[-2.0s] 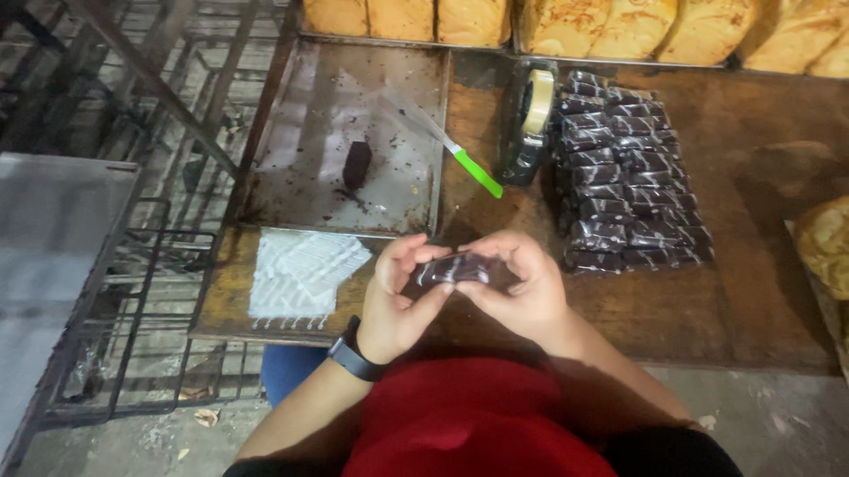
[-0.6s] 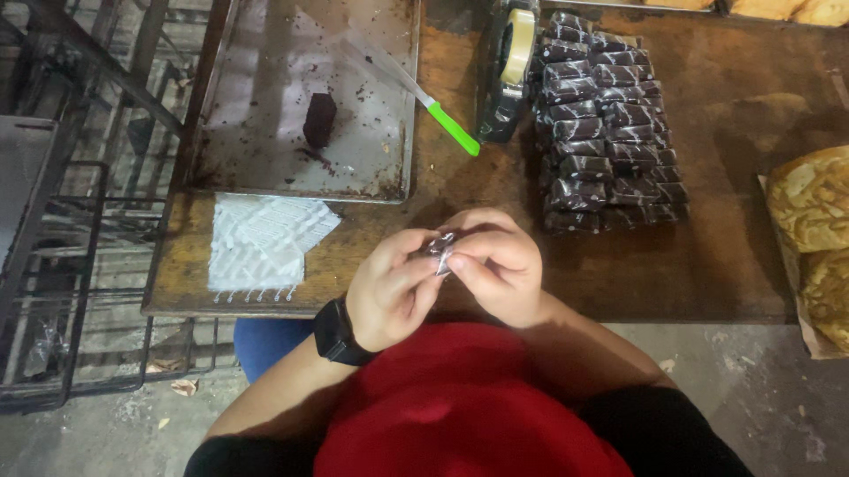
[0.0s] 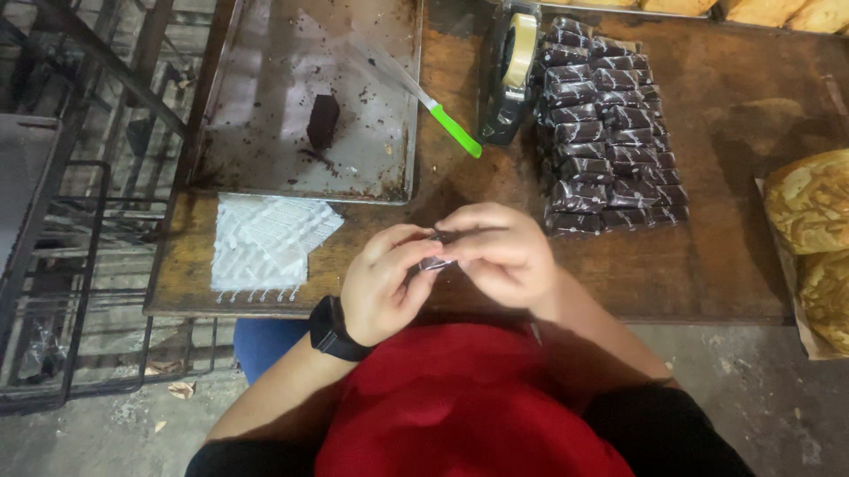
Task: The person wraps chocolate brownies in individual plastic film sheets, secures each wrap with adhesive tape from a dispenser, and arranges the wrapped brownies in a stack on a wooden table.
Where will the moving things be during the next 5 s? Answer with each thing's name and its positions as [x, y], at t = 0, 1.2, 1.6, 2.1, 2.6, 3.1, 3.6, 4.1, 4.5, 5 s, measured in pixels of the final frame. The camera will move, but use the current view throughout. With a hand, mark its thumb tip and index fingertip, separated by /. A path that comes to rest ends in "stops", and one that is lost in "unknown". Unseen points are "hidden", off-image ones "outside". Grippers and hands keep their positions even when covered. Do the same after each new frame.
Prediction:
film-wrapped chocolate brownie: [439, 252] [411, 242] [424, 256] [425, 253] [443, 263] [458, 241] [652, 214] [640, 217] [629, 215] [629, 215]
clear printed plastic film sheet: hidden hidden hidden hidden hidden hidden [289, 246] [296, 252] [289, 250] [275, 227]
left hand: [431, 267]/[436, 245] [420, 249]/[408, 217] [433, 261]/[427, 232] [432, 264]/[426, 235] [432, 277]/[421, 252] [420, 270]/[393, 219] [294, 269]/[283, 264] [288, 271]/[282, 273] [256, 255]/[251, 259] [279, 221]/[285, 215]
right hand: [468, 249]/[459, 248] [456, 204]/[450, 195] [433, 234]/[431, 226] [435, 243]/[440, 223] [445, 235]/[449, 212] [462, 240]/[469, 213] [679, 204]/[694, 196] [663, 217]/[680, 211] [723, 213]/[737, 207] [727, 210]/[740, 206]

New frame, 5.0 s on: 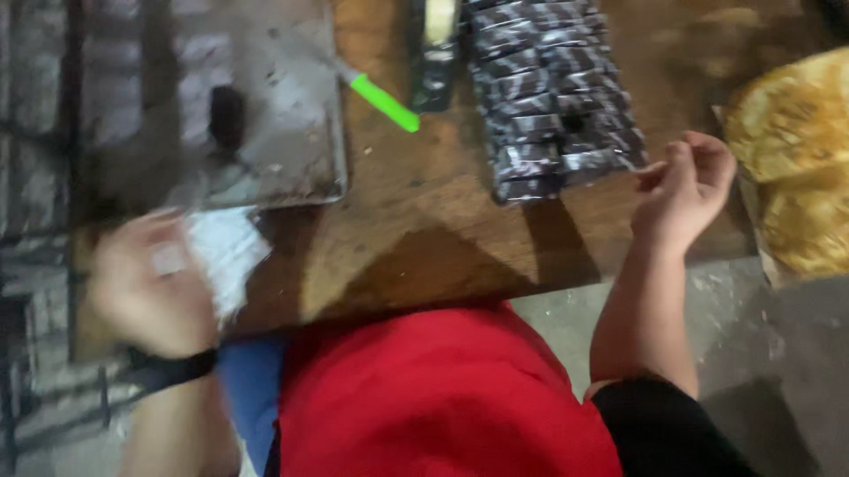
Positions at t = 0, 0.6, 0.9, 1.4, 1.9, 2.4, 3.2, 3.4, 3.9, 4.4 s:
chocolate brownie bar: [227, 118] [227, 118] [227, 118] [227, 118] [227, 118] [227, 118] [227, 118] [227, 118] [227, 118] [273, 148]
clear printed plastic film sheet: [172, 258] [364, 242] [365, 237] [347, 254] stops
black tape dispenser: [436, 42] [436, 42] [424, 41] [372, 38] [337, 47] [360, 115] stops
green-handled knife: [348, 74] [348, 74] [348, 74] [348, 74] [348, 74] [320, 101] [350, 77] [398, 69] [397, 99] [403, 109]
left hand: [189, 244]/[195, 235] [400, 292]/[404, 272] [399, 294]/[407, 273] [396, 294]/[404, 281] [398, 302]/[405, 280] [399, 305]/[408, 273] [408, 304]/[408, 271] [397, 296]/[394, 273] [238, 152]/[160, 111] [261, 168]/[211, 122]
right hand: [674, 147]/[687, 141] [409, 196]/[430, 152] [399, 86]/[443, 60] [357, 107]/[394, 76] [341, 126]/[371, 85] [327, 168]/[333, 131] [373, 177]/[367, 138] [413, 174]/[408, 130] [409, 150]/[416, 122] [436, 308]/[423, 284]

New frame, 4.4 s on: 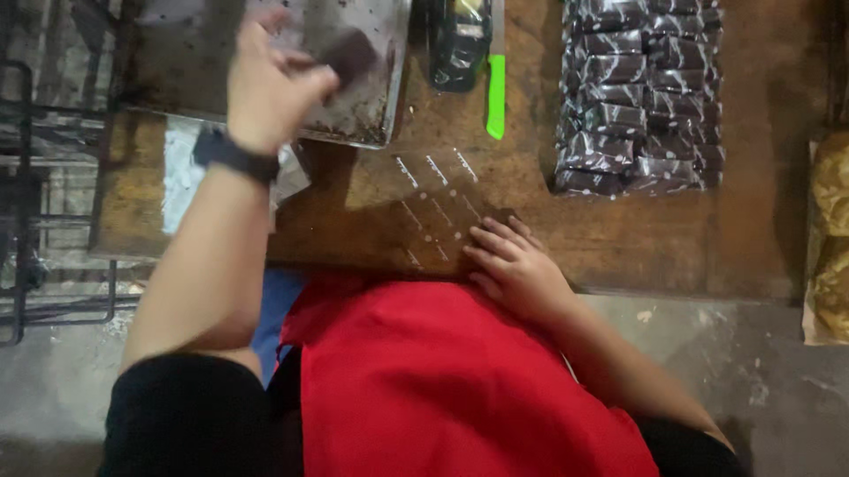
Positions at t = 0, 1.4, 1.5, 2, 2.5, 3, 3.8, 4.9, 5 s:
chocolate brownie bar: [345, 61] [459, 199] [454, 199] [443, 190] [435, 192] [453, 195] [457, 205] [483, 195] [483, 193]
clear printed plastic film sheet: [439, 209] [439, 209] [439, 209] [439, 209] [439, 209] [439, 209] [450, 214] [529, 210] [534, 207]
left hand: [329, 81]/[287, 13] [429, 218]/[434, 156] [432, 215]/[431, 156] [433, 211]/[428, 162] [432, 210]/[429, 174] [422, 213]/[430, 175] [426, 234]/[417, 208] [452, 213]/[451, 205] [448, 190]/[443, 183]
right hand: [473, 277]/[466, 249] [476, 232]/[483, 215] [471, 217]/[475, 205] [455, 203]/[455, 196] [456, 201]/[460, 195] [491, 115]/[488, 120] [493, 197]/[498, 195] [491, 218]/[495, 169] [489, 217]/[497, 176]

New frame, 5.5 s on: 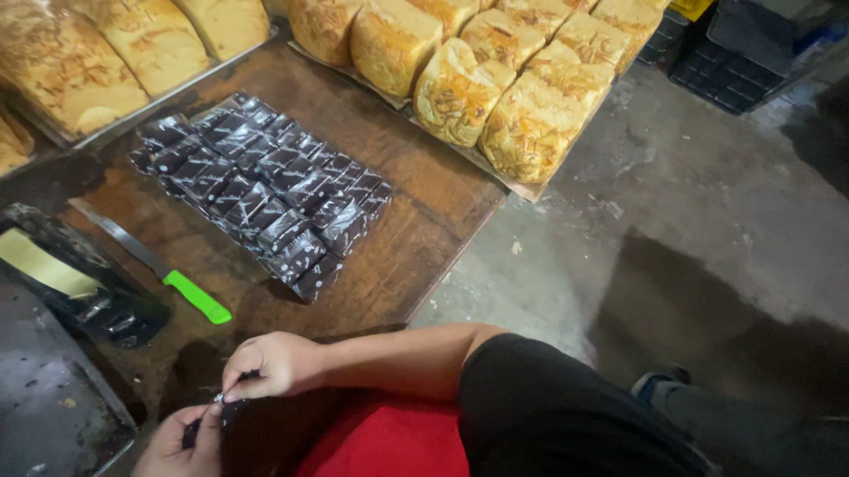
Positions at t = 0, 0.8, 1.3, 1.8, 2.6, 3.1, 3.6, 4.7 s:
chocolate brownie bar: [228, 404] [235, 408] [253, 397] [259, 404] [261, 442] [207, 432] [163, 475] outside
clear printed plastic film sheet: [225, 401] [232, 409] [252, 399] [257, 405] [255, 446] [192, 444] outside outside
left hand: [217, 407]/[213, 412] [251, 422]/[242, 406] [237, 428]/[237, 393] [251, 436]/[249, 399] [253, 463]/[242, 428] [227, 443]/[213, 437] outside/[115, 470] outside
right hand: [235, 401]/[234, 397] [234, 396]/[219, 394] [249, 375]/[221, 364] [251, 387]/[231, 380] [286, 433]/[261, 438] [248, 429]/[238, 430] [241, 446]/[249, 437] outside

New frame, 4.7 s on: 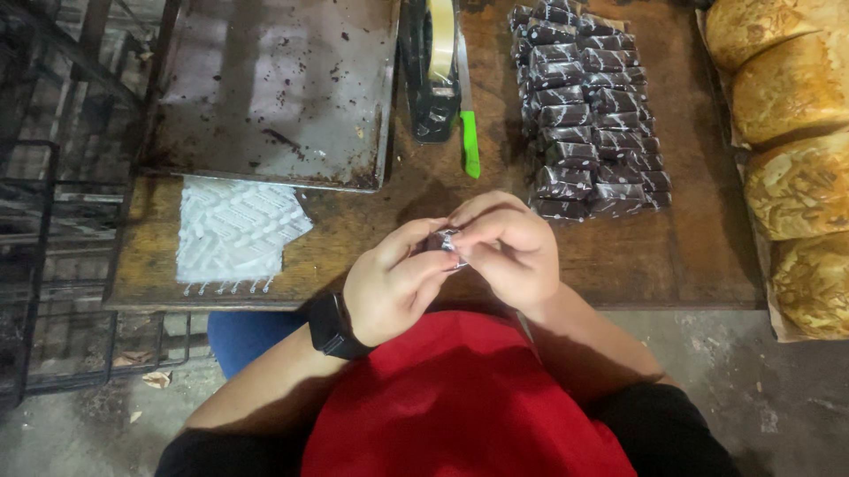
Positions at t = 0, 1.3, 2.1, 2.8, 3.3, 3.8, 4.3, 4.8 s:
chocolate brownie bar: [447, 248] [395, 214] [402, 234] [414, 238] [398, 217] [402, 215] [399, 234] [408, 244]
clear printed plastic film sheet: [447, 248] [395, 214] [402, 234] [414, 238] [398, 217] [402, 215] [399, 234] [408, 244]
left hand: [445, 274]/[454, 255] [403, 227]/[387, 197] [415, 241]/[403, 202] [421, 257]/[407, 220] [404, 247]/[373, 183] [395, 239]/[361, 177] [407, 259]/[384, 212] [407, 272]/[409, 246]
right hand: [460, 244]/[458, 241] [441, 122]/[442, 127] [408, 220]/[410, 207] [421, 208]/[427, 186] [403, 251]/[405, 201] [412, 233]/[424, 186] [403, 229]/[408, 215] [419, 268]/[425, 243]

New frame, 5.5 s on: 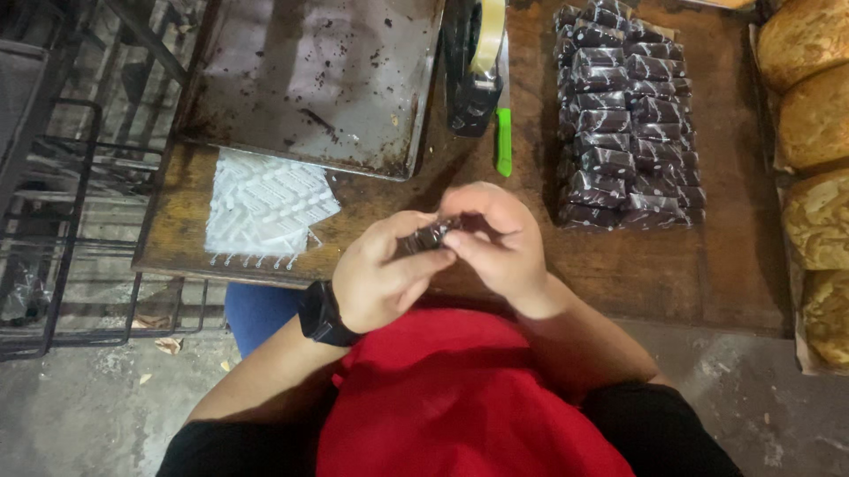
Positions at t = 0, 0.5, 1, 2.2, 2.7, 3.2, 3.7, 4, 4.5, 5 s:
chocolate brownie bar: [428, 238] [440, 238] [429, 231] [426, 239] [437, 231] [435, 234] [439, 228] [477, 237] [783, 219] [703, 246]
clear printed plastic film sheet: [428, 238] [440, 238] [429, 231] [426, 239] [437, 231] [435, 234] [439, 228] [477, 237] [783, 219] [703, 246]
left hand: [432, 266]/[448, 256] [432, 259]/[434, 231] [429, 252]/[431, 233] [431, 245]/[426, 211] [437, 256]/[433, 226] [430, 258]/[408, 223] [443, 245]/[432, 204] [461, 263]/[464, 208] [405, 257]/[402, 228] [400, 257]/[402, 230]
right hand: [448, 236]/[450, 221] [474, 233]/[461, 229] [503, 72]/[502, 70] [441, 214]/[441, 208] [443, 231]/[457, 208] [470, 225]/[463, 197] [447, 234]/[460, 182] [492, 246]/[491, 215] [783, 242]/[807, 218] [709, 261]/[719, 242]

